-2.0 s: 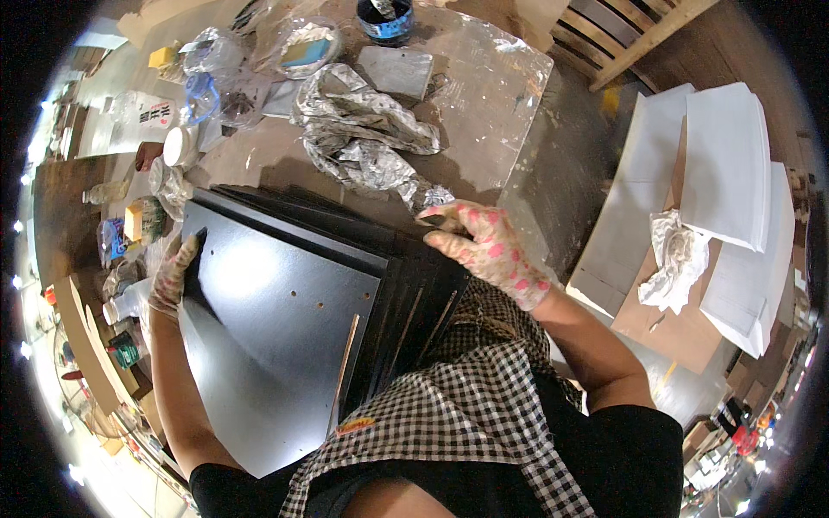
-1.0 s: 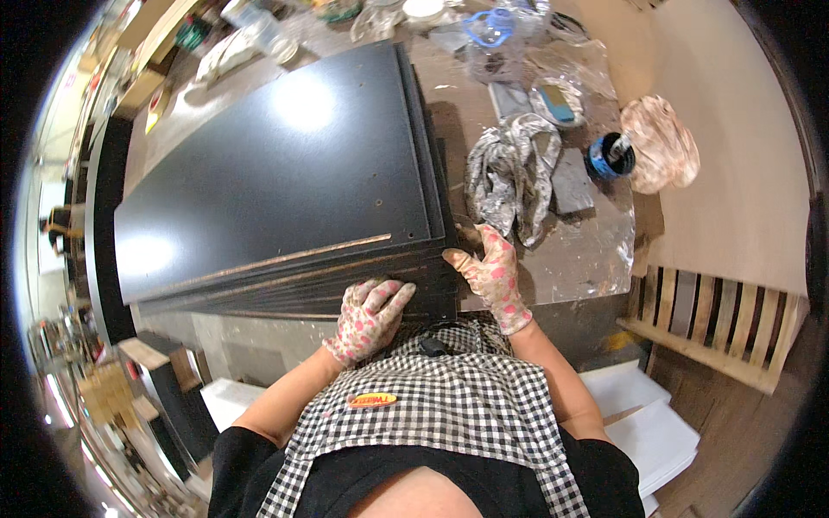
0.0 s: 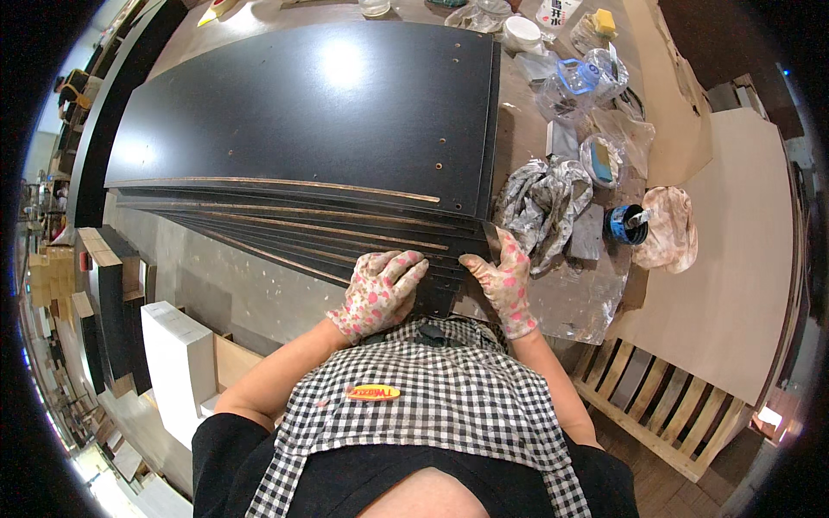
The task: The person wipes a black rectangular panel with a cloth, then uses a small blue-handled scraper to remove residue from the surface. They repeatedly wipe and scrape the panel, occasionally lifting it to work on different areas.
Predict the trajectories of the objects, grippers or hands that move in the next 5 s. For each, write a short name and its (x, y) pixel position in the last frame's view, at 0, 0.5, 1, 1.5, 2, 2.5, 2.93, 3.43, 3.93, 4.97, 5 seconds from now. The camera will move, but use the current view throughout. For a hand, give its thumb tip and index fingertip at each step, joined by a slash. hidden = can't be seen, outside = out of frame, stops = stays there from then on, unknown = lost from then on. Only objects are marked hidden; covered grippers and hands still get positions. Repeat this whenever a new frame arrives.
small flat metal scraper blade: (491, 238) (491, 234) (479, 246) (469, 281) (437, 273) (438, 270) (451, 273) (452, 276) (462, 270) (451, 278) (451, 278)
left hand: (407, 291)/(425, 265) (417, 278)/(428, 258) (423, 277)/(430, 259) (405, 301)/(417, 278) (414, 295)/(416, 273) (417, 293)/(418, 271) (419, 295)/(418, 271) (417, 291)/(416, 271) stops
right hand: (458, 256)/(485, 226) (470, 242)/(483, 235) (466, 259)/(471, 263) (473, 289)/(474, 277) (458, 283)/(442, 267) (463, 279)/(444, 265) (467, 284)/(461, 276) (466, 285)/(457, 275) (473, 280)/(466, 268) (476, 295)/(452, 268) (476, 296)/(453, 268)

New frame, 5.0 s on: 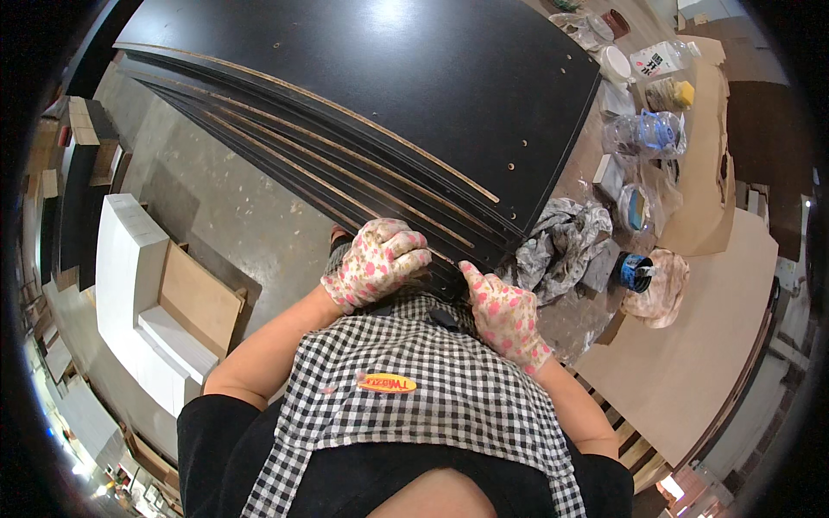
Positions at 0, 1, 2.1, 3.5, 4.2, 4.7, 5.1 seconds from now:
small flat metal scraper blade: (460, 271) (459, 267) (462, 296) (421, 287) hidden hidden hidden
stack of black grooved panels: (369, 91) (369, 91) (372, 77) (389, 70) stops
left hand: (412, 271)/(429, 257) (410, 271)/(417, 258) (395, 272)/(427, 274) (346, 240)/(363, 248) (348, 258)/(368, 265) (350, 247)/(367, 255) (341, 264)/(362, 271)
right hand: (478, 296)/(466, 262) (468, 301)/(462, 258) (450, 314)/(476, 295) (410, 301)/(443, 283) (402, 299)/(439, 284) (395, 296)/(436, 284) (405, 297)/(443, 287)

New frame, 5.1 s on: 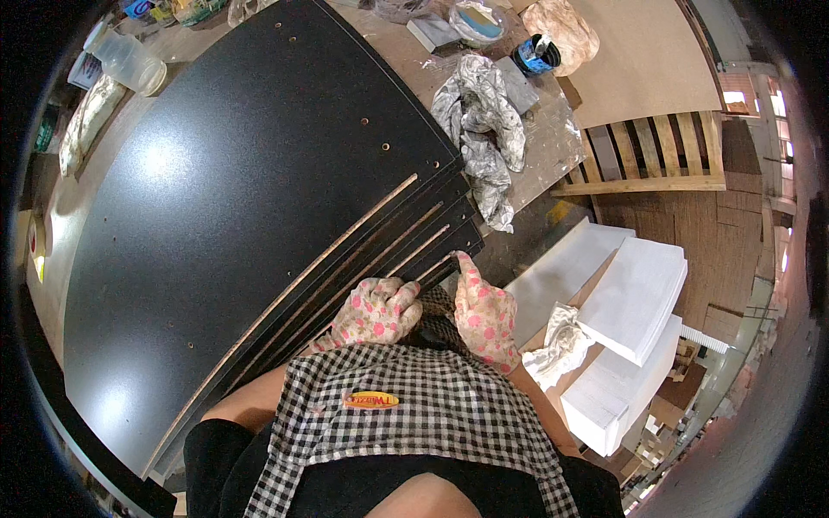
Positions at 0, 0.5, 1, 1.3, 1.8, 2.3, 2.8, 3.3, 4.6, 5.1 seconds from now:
small flat metal scraper blade: hidden hidden hidden hidden (469, 234) (453, 277) (444, 280) hidden hidden hidden
left hand: (404, 328)/(416, 311) (401, 319)/(411, 306) (396, 296)/(396, 294) (397, 307)/(405, 294) (396, 302)/(405, 296) (386, 290)/(398, 281) (399, 294)/(409, 282) (401, 294)/(410, 283) (418, 297)/(442, 276) (406, 299)/(431, 281)
right hand: (458, 287)/(463, 251) (451, 291)/(460, 250) (453, 288)/(460, 248) (460, 289)/(470, 258) (463, 250)/(471, 235) (461, 287)/(465, 261) (453, 305)/(452, 268) (455, 302)/(453, 266) (481, 288)/(486, 266) (482, 288)/(485, 267)

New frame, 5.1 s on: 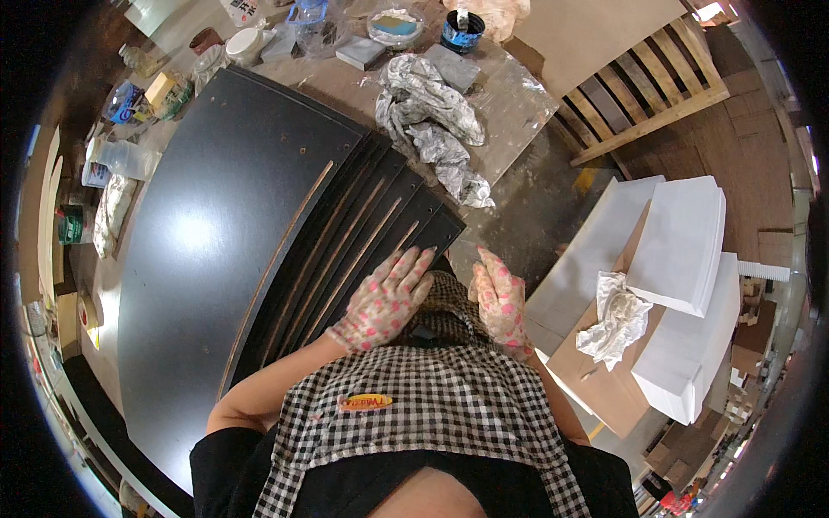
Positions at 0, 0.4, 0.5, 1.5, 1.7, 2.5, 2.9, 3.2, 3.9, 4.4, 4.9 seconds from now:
small flat metal scraper blade: hidden hidden hidden (469, 220) (464, 218) (452, 263) (455, 259) (459, 253) (468, 239) (474, 229) (452, 230)
left hand: (410, 298)/(430, 276) (407, 297)/(425, 275) (406, 300)/(424, 277) (407, 290)/(422, 269) (402, 288)/(415, 268) (389, 293)/(398, 276) (394, 292)/(401, 276) (395, 295)/(402, 278) (396, 295)/(403, 277) (396, 295)/(406, 277) (398, 284)/(398, 269)
right hand: (479, 270)/(478, 248) (477, 262)/(474, 243) (479, 260)/(475, 243) (467, 236)/(471, 217) (469, 235)/(469, 218) (465, 269)/(460, 242) (470, 270)/(462, 241) (457, 279)/(452, 245) (464, 278)/(457, 249) (479, 248)/(472, 233) (469, 221)/(440, 223)

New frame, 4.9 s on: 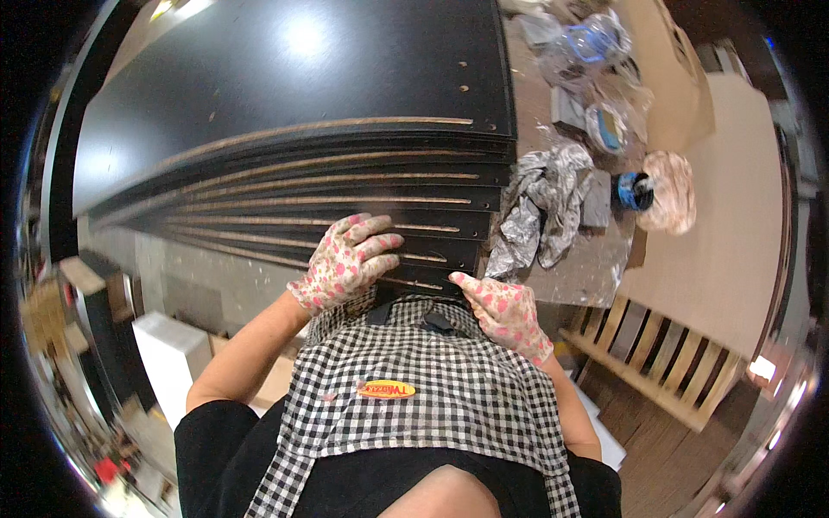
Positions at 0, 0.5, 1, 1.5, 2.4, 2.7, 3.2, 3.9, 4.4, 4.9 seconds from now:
small flat metal scraper blade: (457, 287) hidden hidden hidden hidden hidden (454, 259) (572, 236) hidden hidden
left hand: (380, 269)/(394, 261) (396, 262)/(388, 247) (399, 261)/(387, 247) (401, 261)/(388, 246) (400, 258)/(386, 246) (399, 256)/(385, 245) (391, 260)/(376, 246) (433, 301)/(433, 268) (384, 261)/(391, 243) (364, 256)/(381, 238)
right hand: (473, 296)/(458, 273) (467, 280)/(442, 270) (470, 276)/(445, 270) (478, 274)/(450, 273) (477, 266)/(444, 270) (479, 268)/(450, 271) (480, 269)/(459, 257) (582, 247)/(580, 234) (484, 213)/(486, 204) (530, 235)/(547, 226)

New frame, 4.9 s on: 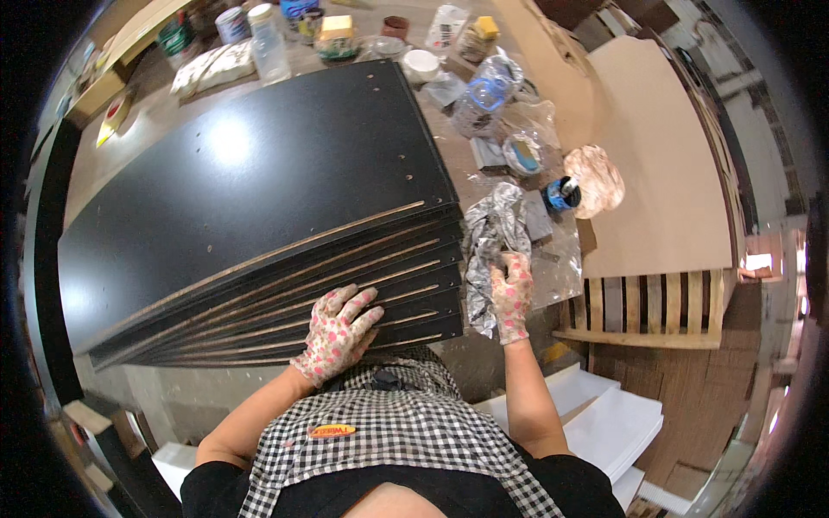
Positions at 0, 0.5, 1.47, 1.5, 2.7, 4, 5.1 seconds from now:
stained grey-white cloth: (495, 246) (467, 282) (422, 331) (422, 331) (399, 358) (392, 357) (389, 358)
left hand: (369, 331)/(380, 312) (420, 339)/(439, 300) (361, 350)/(356, 330) (360, 350)/(356, 331) (353, 370)/(364, 349) (347, 358)/(365, 343) (343, 362)/(363, 342)
right hand: (493, 265)/(503, 253) (495, 309)/(479, 295) (500, 264)/(500, 257) (492, 271)/(491, 261) (441, 284)/(434, 288) (430, 289)/(420, 290) (430, 289)/(418, 292)

